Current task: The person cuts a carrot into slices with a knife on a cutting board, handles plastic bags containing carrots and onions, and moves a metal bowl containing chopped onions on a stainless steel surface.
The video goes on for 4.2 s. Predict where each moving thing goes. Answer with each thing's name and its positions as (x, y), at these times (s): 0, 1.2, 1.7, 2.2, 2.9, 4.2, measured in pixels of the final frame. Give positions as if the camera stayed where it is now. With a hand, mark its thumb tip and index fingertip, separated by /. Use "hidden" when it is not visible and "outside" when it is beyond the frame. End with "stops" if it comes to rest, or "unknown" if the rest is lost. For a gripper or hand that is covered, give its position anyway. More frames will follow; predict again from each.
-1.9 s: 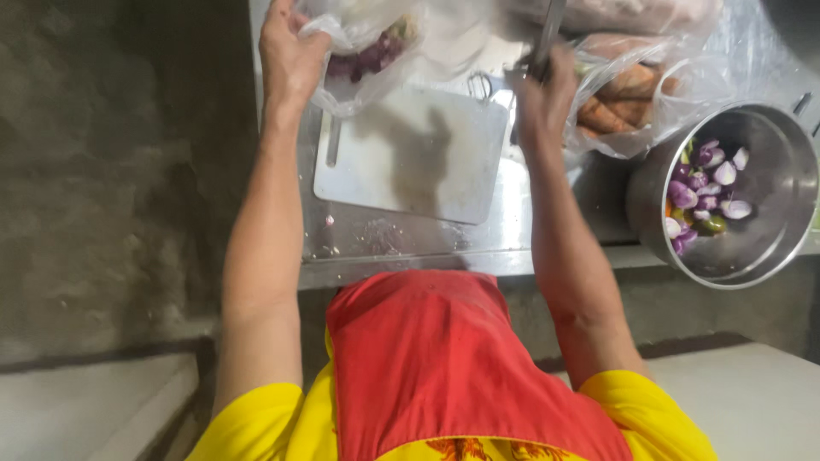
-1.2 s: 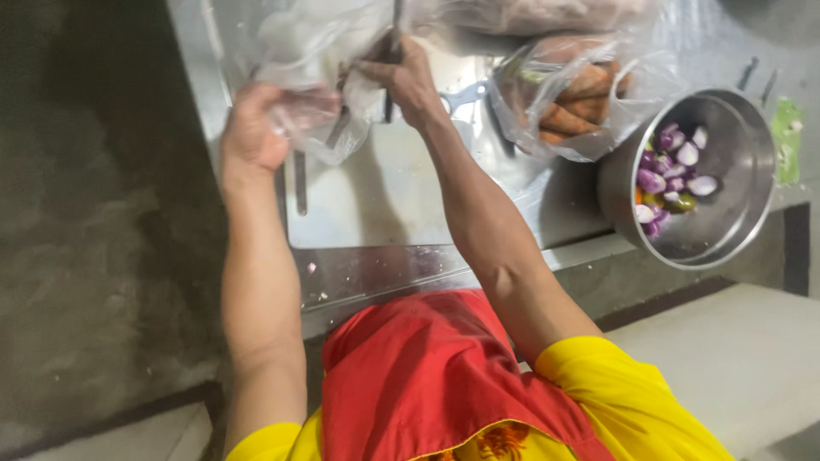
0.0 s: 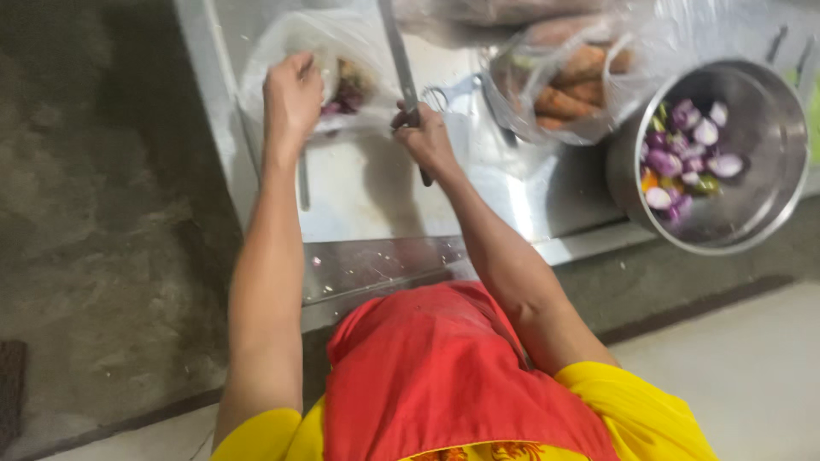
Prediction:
clear plastic bag of vegetable scraps: (323, 77) (291, 98) stops
kitchen knife: (401, 64) (373, 226) (371, 220) (374, 226) (383, 204) (385, 227)
slender carrot: hidden (512, 133) (395, 204) (393, 203) (397, 209) (445, 215)
left hand: (320, 68)/(308, 41) (353, 275)/(352, 291) (351, 283)/(350, 287) (352, 292)/(348, 295) (366, 260)/(363, 262) (361, 288)/(352, 295)
right hand: (398, 132)/(397, 118) (495, 143)/(512, 127) (395, 213)/(404, 185) (392, 210)/(404, 187) (408, 218)/(408, 188) (456, 232)/(471, 212)

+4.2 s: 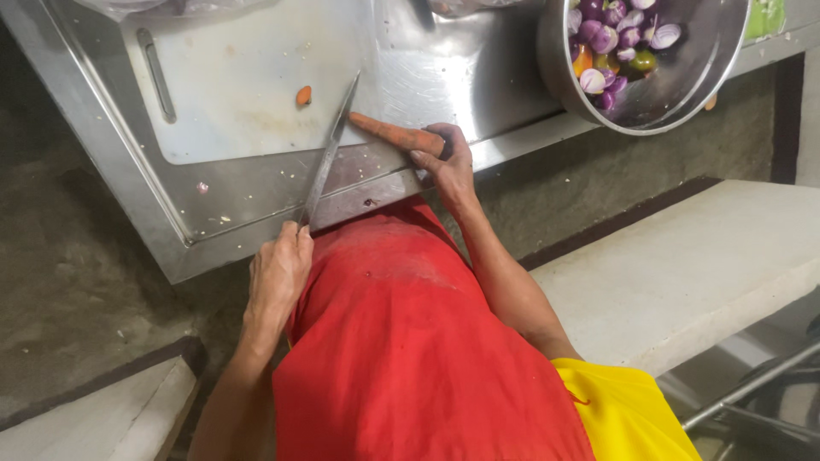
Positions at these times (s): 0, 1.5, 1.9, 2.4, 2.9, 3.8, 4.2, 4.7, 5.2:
kitchen knife: (328, 154) (299, 70) (298, 128) (317, 142) (317, 147) (344, 109) (284, 130) (315, 142) (324, 136)
slender carrot: (400, 136) (436, 115) stops
short brownish carrot: hidden hidden outside (348, 123) (340, 121) (343, 131) (328, 127) (355, 127) (348, 125)
left hand: (307, 230)/(298, 237) (310, 150)/(316, 165) (293, 205)/(292, 219) (294, 219)/(292, 227) (291, 223)/(289, 229) (322, 182)/(316, 185) (280, 209)/(279, 218) (295, 219)/(291, 231) (294, 213)/(293, 221)
right hand: (414, 155)/(430, 129) outside (475, 75)/(488, 27) (367, 139)/(373, 93) (350, 134)/(358, 99) (355, 152)/(362, 111) (356, 152)/(357, 99) (397, 152)/(380, 118) (393, 155)/(376, 122)

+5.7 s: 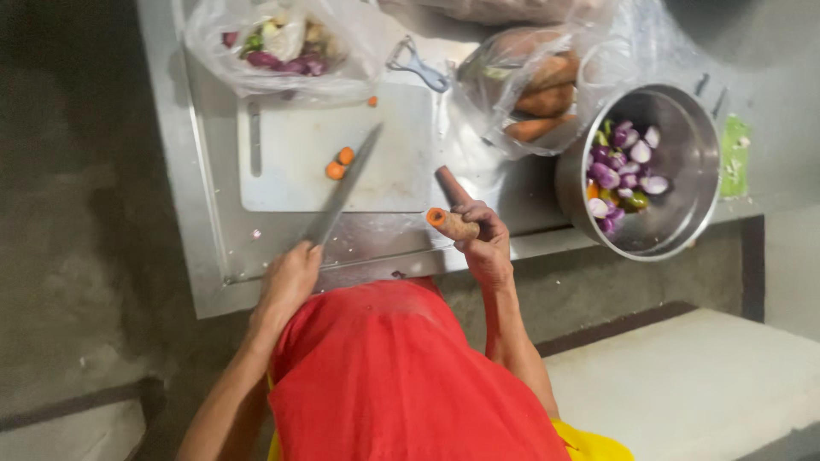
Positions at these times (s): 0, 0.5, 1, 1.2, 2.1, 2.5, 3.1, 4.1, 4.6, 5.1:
kitchen knife: (343, 188) (356, 201) (380, 194) (383, 185) (335, 188) (342, 186) (334, 193) (352, 197) (359, 176) (333, 179)
short brownish carrot: (452, 224) (401, 195) (400, 198) (399, 196) (489, 202) stops
smooth tapered carrot: hidden hidden hidden hidden (536, 132) (530, 92) (572, 113) (379, 180) (383, 184) (395, 170)
left hand: (316, 246)/(311, 255) (325, 259)/(316, 266) (323, 250)/(322, 240) (332, 239)/(330, 227) (308, 250)/(301, 257) (311, 250)/(304, 255) (304, 254)/(298, 253) (312, 265)/(306, 266) (327, 230)/(322, 235) (307, 247)/(303, 255)
right hand: (460, 249)/(466, 224) (425, 220)/(414, 194) (418, 221)/(410, 193) (418, 221)/(409, 194) (508, 204)/(505, 189) (512, 123)/(516, 110) (552, 127)/(593, 108) (371, 184)/(381, 165) (382, 193)/(391, 161) (411, 199)/(427, 170)

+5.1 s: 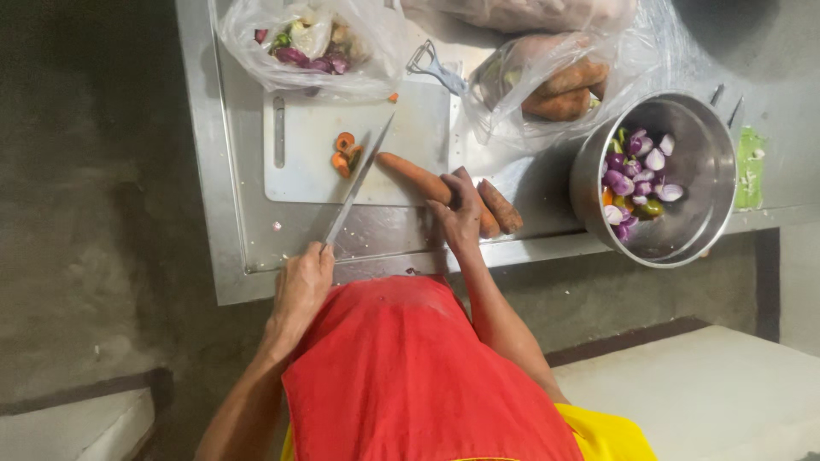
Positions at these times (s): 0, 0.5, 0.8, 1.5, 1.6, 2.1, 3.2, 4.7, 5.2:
kitchen knife: (359, 182) (370, 191) (371, 184) (367, 188) (367, 187) (372, 190) (378, 192) (336, 180) (374, 172)
smooth tapered carrot: (416, 177) (424, 188) (509, 179) (524, 186) stops
thick carrot: hidden hidden hidden hidden hidden (647, 88) (405, 177) (413, 174) (422, 187)
left hand: (330, 246)/(325, 255) (344, 245)/(336, 253) (344, 244)/(335, 252) (342, 246)/(334, 252) (341, 246)/(332, 254) (344, 243)/(334, 251) (338, 261)/(330, 260) (315, 240)/(308, 247) (343, 240)/(337, 246)
right hand: (431, 206)/(448, 178) (438, 218)/(452, 189) (512, 208)/(529, 189) (548, 87)/(557, 53) (548, 91)/(554, 56) (652, 101)/(698, 78) (394, 185)/(407, 159) (416, 194)/(443, 154) (433, 211)/(451, 180)

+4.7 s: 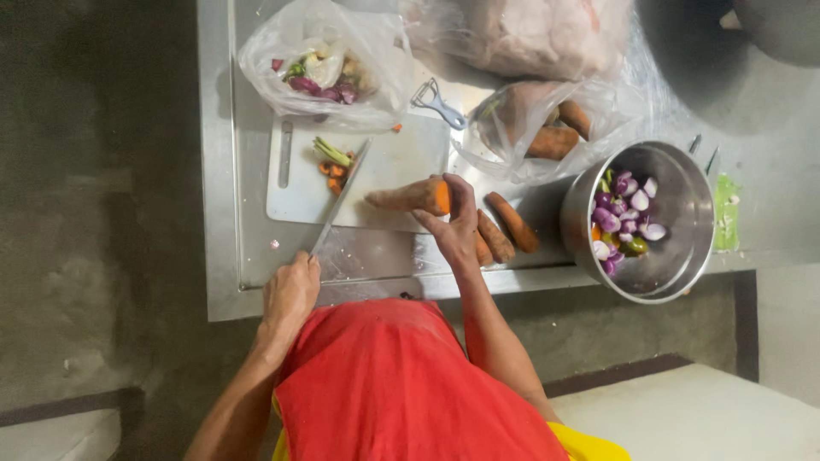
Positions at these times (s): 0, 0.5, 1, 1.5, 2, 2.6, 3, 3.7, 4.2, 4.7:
kitchen knife: (340, 200) (377, 194) (375, 203) (380, 206) (377, 208) (369, 200) (357, 193) (368, 210) (380, 219) (394, 200)
thick carrot: (413, 197) (420, 210) (504, 213) (514, 210) stops
large fat carrot: (551, 142) (551, 142) (551, 142) (551, 142) (565, 121) (642, 136) (430, 204) (411, 196) stops
left hand: (317, 257)/(309, 264) (344, 258)/(337, 263) (348, 258)/(338, 266) (351, 262)/(339, 269) (350, 263)/(341, 270) (344, 254)/(335, 263) (331, 255)/(327, 264) (333, 267)/(327, 268) (326, 281)/(324, 283) (340, 259)/(342, 251)
right hand: (416, 217)/(443, 180) (431, 233)/(449, 204) (508, 234)/(535, 213) (565, 190)/(564, 176) (540, 148)/(550, 119) (660, 145)/(680, 132) (443, 231)/(463, 205) (396, 203)/(419, 177) (397, 202)/(416, 180) (394, 208)/(414, 184)

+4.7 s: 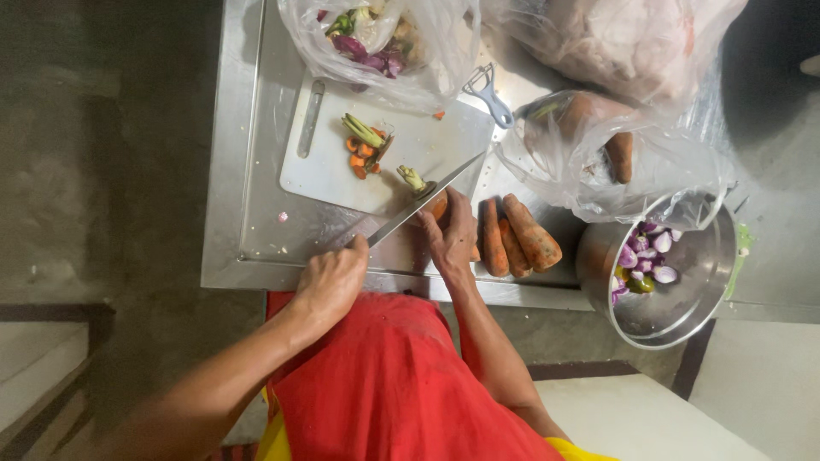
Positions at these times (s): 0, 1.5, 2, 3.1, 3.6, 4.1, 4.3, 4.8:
kitchen knife: (420, 202) (392, 199) (405, 198) (367, 179) (369, 178) (377, 182) (376, 183) (402, 177)
large fat carrot: (438, 207) (452, 224) (456, 232) (502, 262) stops
carrot with thin green stem: hidden hidden hidden hidden hidden hidden (655, 152) (431, 178)
left hand: (350, 256)/(354, 247) (351, 252)/(342, 258) (359, 249)/(344, 252) (331, 244)/(314, 249) (335, 244)/(321, 251) (339, 244)/(328, 250) (337, 243)/(324, 250) (348, 252)/(341, 253)
right hand: (419, 212)/(446, 189) (456, 264)/(485, 228) (465, 270)/(490, 235) (601, 144)/(602, 125) (596, 104)/(602, 95) (596, 152)/(609, 129) (649, 178)/(678, 158) (430, 201)/(443, 167)

